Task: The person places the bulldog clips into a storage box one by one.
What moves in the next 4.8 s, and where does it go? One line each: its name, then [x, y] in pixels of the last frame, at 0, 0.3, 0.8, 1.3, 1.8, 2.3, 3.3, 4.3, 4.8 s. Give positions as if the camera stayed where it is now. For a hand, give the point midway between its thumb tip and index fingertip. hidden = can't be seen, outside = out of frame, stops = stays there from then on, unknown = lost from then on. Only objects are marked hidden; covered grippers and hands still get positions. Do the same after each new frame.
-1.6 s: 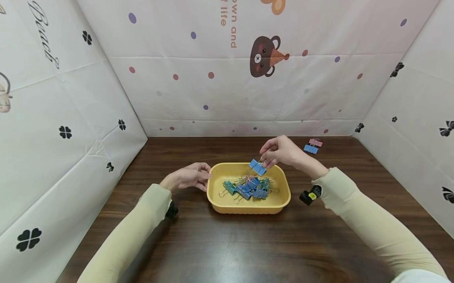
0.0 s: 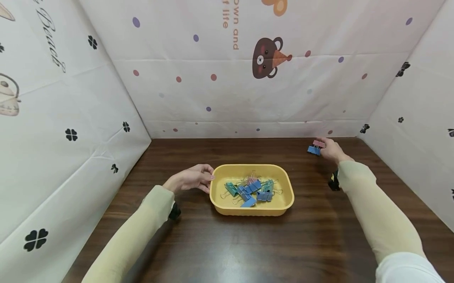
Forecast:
blue bulldog clip: [314, 150] [313, 150] [312, 149] [314, 165] [316, 165] [316, 166] [307, 161] [288, 154] [278, 154]
right hand: [324, 144] [322, 145] [319, 147] [321, 151] [324, 157] [327, 157] [317, 151] [297, 143] [286, 142]

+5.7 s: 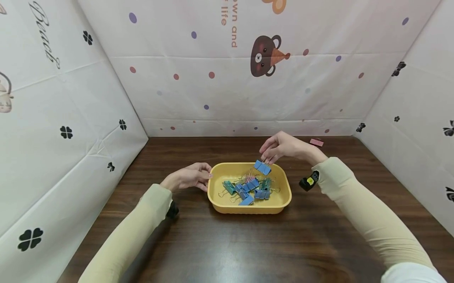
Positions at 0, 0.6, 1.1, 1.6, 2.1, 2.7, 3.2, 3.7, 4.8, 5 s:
blue bulldog clip: [262, 167] [260, 181] stops
pink bulldog clip: [316, 142] [316, 142] [316, 142] [316, 142] [313, 142] [315, 146] [317, 152] [315, 153] [316, 157] [316, 156]
right hand: [264, 154] [277, 139] [317, 131] [323, 141] [316, 144] [320, 144] [325, 148] [324, 151] [329, 148] [327, 147]

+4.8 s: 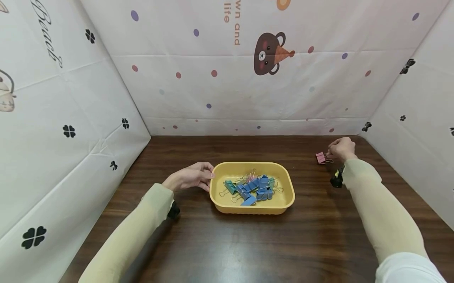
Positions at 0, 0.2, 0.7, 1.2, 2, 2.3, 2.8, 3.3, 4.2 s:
pink bulldog clip: [321, 157] [321, 157] [313, 151] [306, 147] [294, 145] [288, 145] [277, 149] [266, 154] [250, 178]
right hand: [334, 148] [332, 147] [326, 142] [318, 138] [305, 134] [298, 133] [286, 136] [272, 141] unknown

